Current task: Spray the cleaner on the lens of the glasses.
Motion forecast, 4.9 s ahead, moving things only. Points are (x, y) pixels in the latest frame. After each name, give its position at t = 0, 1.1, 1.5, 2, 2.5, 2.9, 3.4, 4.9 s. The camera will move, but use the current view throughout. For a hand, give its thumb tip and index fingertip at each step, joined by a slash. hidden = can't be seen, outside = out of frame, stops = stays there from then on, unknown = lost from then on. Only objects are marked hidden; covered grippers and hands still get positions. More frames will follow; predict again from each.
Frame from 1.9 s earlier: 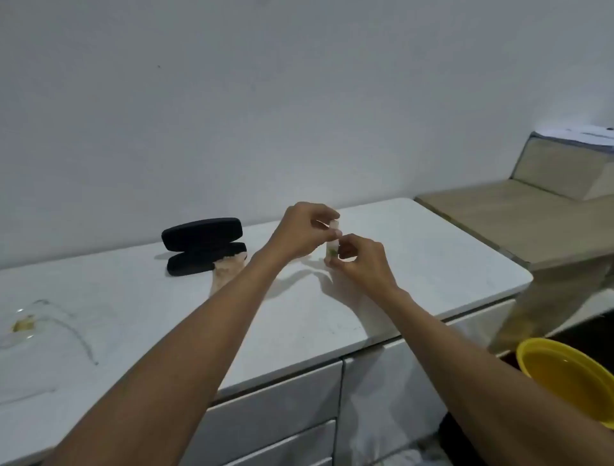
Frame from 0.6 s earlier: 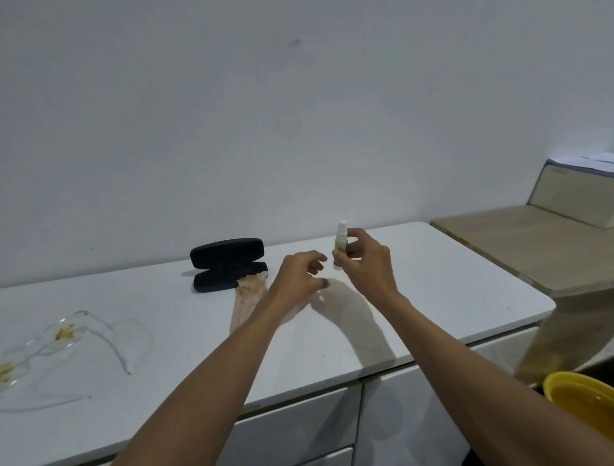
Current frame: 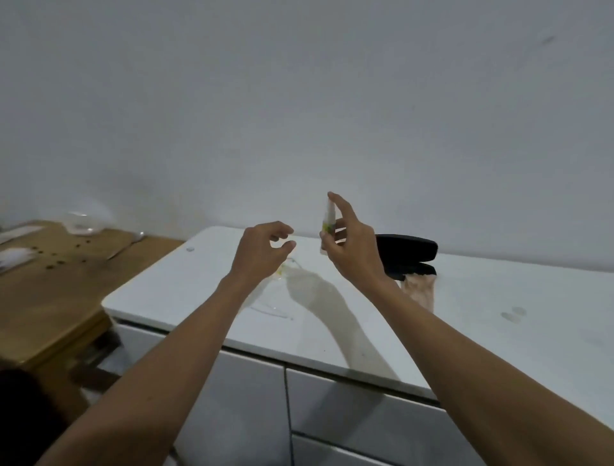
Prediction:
small spray bottle: (328, 225) (342, 222) (358, 250) (335, 258) (327, 253) (331, 253) (337, 251) (336, 245)
clear-framed glasses: (276, 276) (265, 271) (278, 249) (288, 250) (295, 247) (297, 244) (300, 243) (285, 226)
left hand: (293, 244)/(292, 235) (237, 273)/(236, 267) (247, 256)/(243, 250) (256, 247)/(254, 243) (263, 243)/(262, 237) (263, 242)/(262, 236) (266, 241)/(265, 236) (250, 227)/(245, 223)
right hand: (326, 232)/(330, 193) (338, 228)/(350, 194) (355, 256)/(356, 222) (332, 256)/(324, 238) (324, 252)/(317, 232) (325, 246)/(320, 224) (334, 243)/(328, 229) (339, 232)/(332, 221)

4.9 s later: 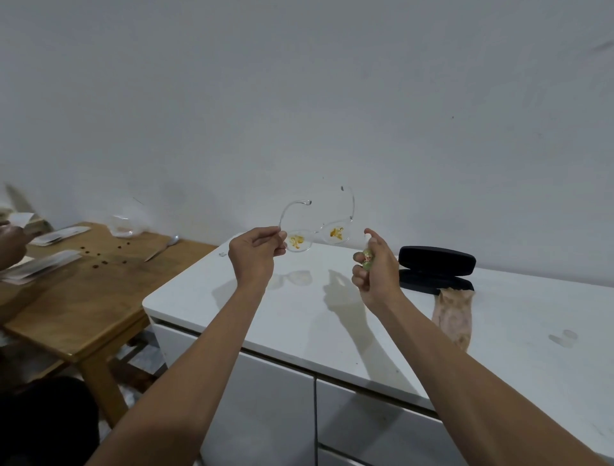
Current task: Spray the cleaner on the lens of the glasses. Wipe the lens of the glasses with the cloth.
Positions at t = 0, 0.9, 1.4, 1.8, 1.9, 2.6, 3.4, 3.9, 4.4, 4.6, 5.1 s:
small spray bottle: (367, 256) (346, 260) (330, 258) (349, 259) (374, 254) outside outside stops
clear-framed glasses: (316, 235) (326, 230) (326, 232) (328, 232) (334, 234) (404, 246) (396, 245) (388, 245) (379, 250) stops
beige cleaning cloth: (454, 319) (454, 319) (454, 319) (454, 319) (454, 319) (454, 319) (454, 319) (447, 318) (431, 278) (419, 260) (393, 261)
left hand: (282, 235)/(277, 231) (291, 230)/(287, 225) (291, 231)/(287, 228) (293, 233)/(289, 229) (301, 234)/(296, 230) (371, 244)/(367, 239) (361, 244)/(356, 239) (354, 244)/(350, 240) (345, 248)/(344, 245) (348, 250)/(347, 247) (346, 241)/(346, 236)
right hand: (370, 242)/(362, 231) (345, 244)/(335, 241) (329, 243)/(323, 234) (352, 246)/(345, 237) (376, 246)/(375, 236) outside (485, 297)/(479, 282) (451, 325)/(445, 329) (436, 272)/(430, 269) (424, 254)/(415, 255) (393, 251)/(391, 251)

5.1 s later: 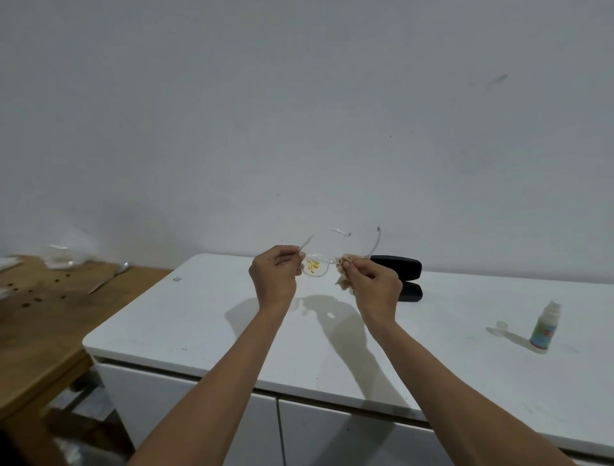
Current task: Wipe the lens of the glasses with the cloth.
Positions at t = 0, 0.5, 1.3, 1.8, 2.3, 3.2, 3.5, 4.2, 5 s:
clear-framed glasses: (331, 263) (338, 260) (336, 255) (340, 252) (335, 260) (340, 257) (343, 260) (337, 261) (354, 252)
beige cleaning cloth: (344, 273) (357, 258) (359, 254) (351, 261) (355, 277) (356, 270) (360, 264) (354, 281) (332, 271)
left hand: (300, 256)/(299, 252) (305, 254)/(304, 255) (302, 250)/(300, 250) (306, 243)/(306, 243) (300, 255)/(299, 255) (307, 252)/(306, 253) (309, 256)/(307, 258) (303, 258)/(302, 259) (319, 258)/(318, 257)
right hand: (345, 263)/(343, 263) (363, 248)/(364, 254) (364, 246)/(365, 246) (353, 248)/(354, 251) (363, 272)/(362, 279) (357, 261)/(354, 264) (371, 259)/(367, 263) (360, 269)/(357, 270) (337, 260)/(334, 257)

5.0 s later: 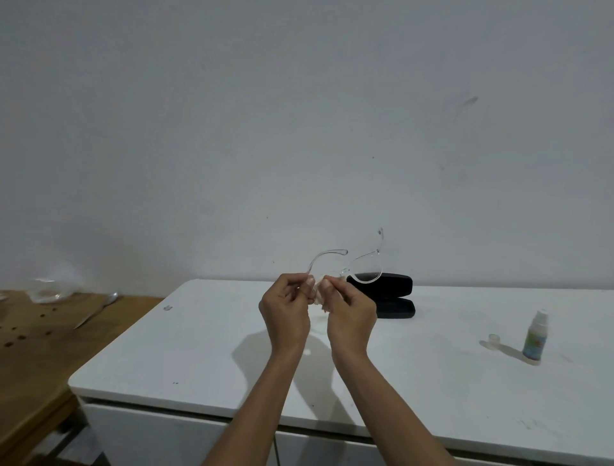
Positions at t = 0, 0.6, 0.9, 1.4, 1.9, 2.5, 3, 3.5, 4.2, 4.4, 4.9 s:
beige cleaning cloth: (322, 293) (328, 293) (327, 293) (323, 297) (325, 295) (324, 297) (328, 283) (323, 302) (331, 289) (330, 297) (329, 304)
right hand: (327, 282)/(324, 279) (337, 282)/(331, 279) (333, 285)/(329, 281) (324, 288)/(318, 286) (331, 285)/(324, 287) (322, 287)/(317, 290) (336, 276)/(331, 275) (322, 294)/(319, 300) (328, 282)/(323, 282) (326, 289)/(320, 288) (337, 296)/(329, 297)

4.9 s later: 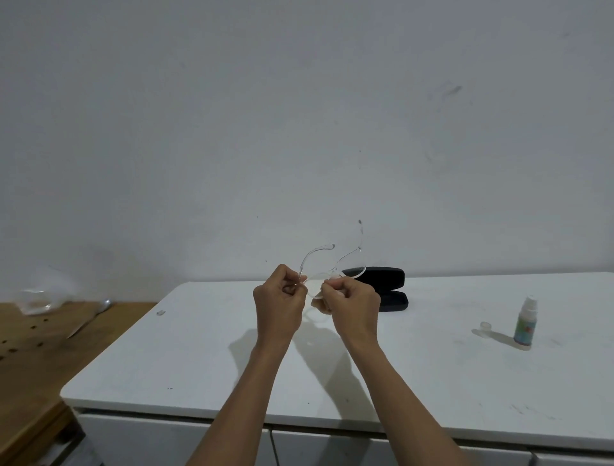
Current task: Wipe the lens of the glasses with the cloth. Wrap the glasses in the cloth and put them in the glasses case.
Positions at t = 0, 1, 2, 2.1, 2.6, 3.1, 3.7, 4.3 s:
clear-framed glasses: (332, 273) (243, 321) stops
beige cleaning cloth: (320, 301) (342, 298) (365, 271) (374, 273) (393, 257) (367, 267) (399, 275) (394, 287)
left hand: (296, 291)/(298, 287) (209, 332)/(215, 331) (324, 279)/(319, 270) (362, 271)/(357, 270) (366, 242)/(366, 238) (369, 229)/(367, 226) (389, 254)/(376, 256) (373, 241)/(375, 241)
right hand: (328, 292)/(320, 294) (345, 289)/(340, 287) (363, 258)/(365, 278) (369, 251)/(369, 272) (391, 251)/(385, 237) (374, 240)/(383, 242) (405, 237)/(393, 236) (378, 243)/(388, 248)

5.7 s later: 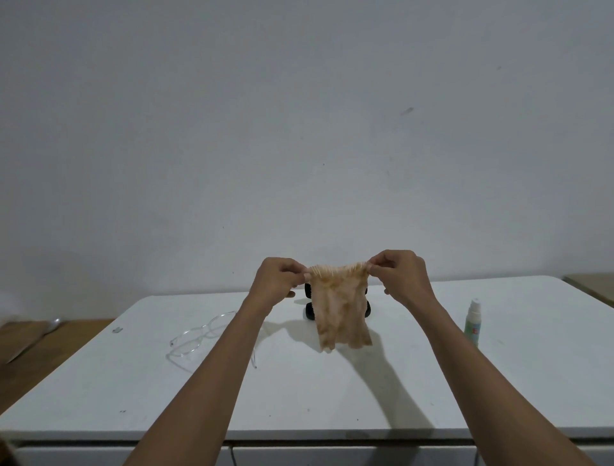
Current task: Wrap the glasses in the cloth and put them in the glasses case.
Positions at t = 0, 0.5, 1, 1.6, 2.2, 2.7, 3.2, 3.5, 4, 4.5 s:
clear-framed glasses: (203, 331) (203, 331) (203, 331) (203, 331) (203, 331) (203, 331) (203, 331) (203, 331) (226, 336) (323, 341)
beige cleaning cloth: (340, 306) (337, 329) (340, 369) (337, 362) stops
left hand: (308, 277)/(308, 276) (304, 324)/(307, 321) (307, 399)/(315, 395) (314, 345)/(316, 337) (322, 343)/(316, 346) (330, 386)/(321, 339) (209, 353)/(214, 344) (169, 378)/(183, 366) (200, 319)/(202, 314) (297, 316)/(299, 312)
right hand: (370, 267)/(369, 269) (373, 320)/(368, 319) (385, 388)/(370, 387) (378, 347)/(369, 336) (361, 343)/(356, 324) (370, 379)/(354, 345) (269, 351)/(247, 334) (263, 347)/(243, 337) (274, 300)/(267, 301) (367, 298)/(356, 294)

